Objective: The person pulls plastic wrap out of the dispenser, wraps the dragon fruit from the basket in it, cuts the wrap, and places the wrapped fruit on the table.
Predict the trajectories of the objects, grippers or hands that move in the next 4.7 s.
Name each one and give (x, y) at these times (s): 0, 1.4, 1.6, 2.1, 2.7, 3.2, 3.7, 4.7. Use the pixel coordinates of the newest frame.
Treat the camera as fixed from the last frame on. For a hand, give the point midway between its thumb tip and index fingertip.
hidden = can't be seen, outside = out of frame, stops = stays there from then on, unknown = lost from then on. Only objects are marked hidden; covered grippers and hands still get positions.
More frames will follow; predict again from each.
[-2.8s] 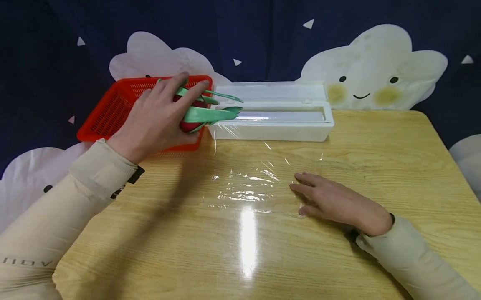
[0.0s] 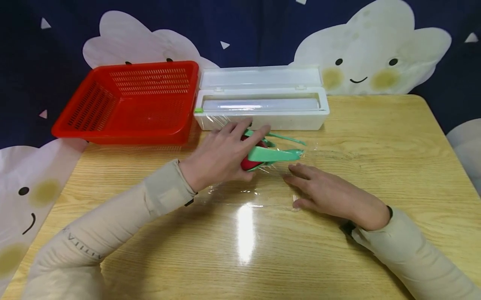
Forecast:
red dragon fruit with green leaves: (252, 152) (256, 163) (256, 163) (257, 162) (260, 160) (262, 158) (262, 161) (256, 161)
left hand: (264, 150) (271, 165) (272, 165) (274, 166) (276, 167) (280, 164) (268, 152) (225, 195)
right hand: (291, 191) (291, 192) (292, 193) (296, 196) (304, 195) (290, 163) (281, 161) (279, 162)

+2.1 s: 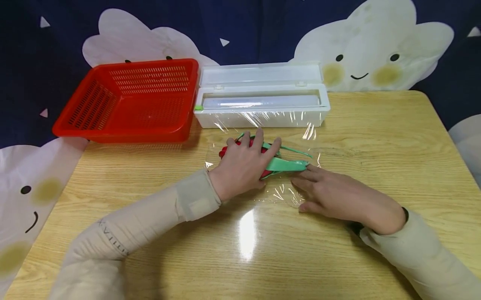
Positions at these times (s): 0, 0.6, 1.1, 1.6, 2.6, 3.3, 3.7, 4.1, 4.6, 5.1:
left hand: (274, 163) (277, 164) (281, 161) (268, 149) (226, 193) (220, 196) (218, 194) (221, 192) (213, 197) (212, 194)
right hand: (296, 193) (305, 192) (290, 160) (281, 159) (279, 159) (280, 158) (280, 158) (284, 157) (293, 184) (304, 201)

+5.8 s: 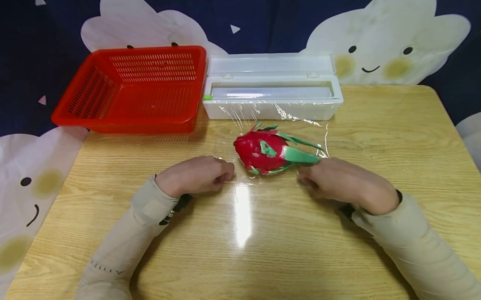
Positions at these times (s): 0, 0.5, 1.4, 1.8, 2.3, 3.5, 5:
left hand: (224, 182) (224, 178) (226, 167) (228, 162) (237, 155) (250, 149) (253, 140)
right hand: (316, 187) (316, 185) (321, 175) (319, 170) (314, 164) (301, 152) (294, 148)

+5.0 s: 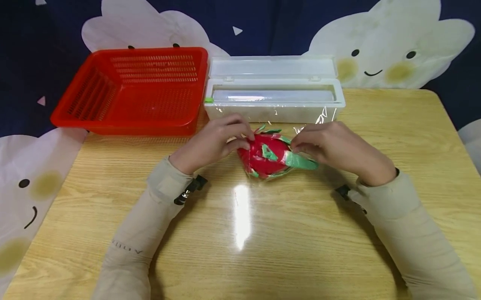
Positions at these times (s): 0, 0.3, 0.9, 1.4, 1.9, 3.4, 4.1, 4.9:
left hand: (254, 143) (252, 142) (252, 146) (253, 148) (252, 148) (249, 157) stops
right hand: (296, 152) (298, 151) (297, 150) (298, 149) (296, 156) (292, 161) (296, 162) (299, 161)

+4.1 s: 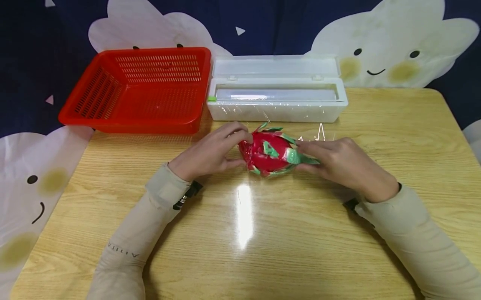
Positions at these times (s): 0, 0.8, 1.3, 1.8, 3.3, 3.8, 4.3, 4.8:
right hand: (298, 161) (301, 159) (299, 152) (298, 149) (296, 144) stops

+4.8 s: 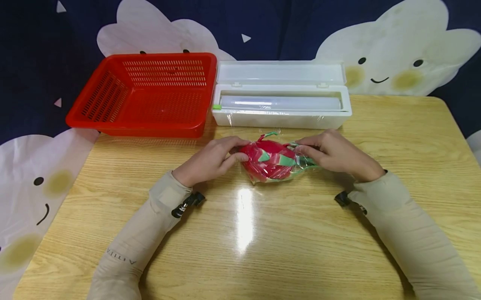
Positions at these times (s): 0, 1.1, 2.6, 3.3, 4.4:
right hand: (297, 149) (296, 154) (298, 157) (298, 157) (309, 136)

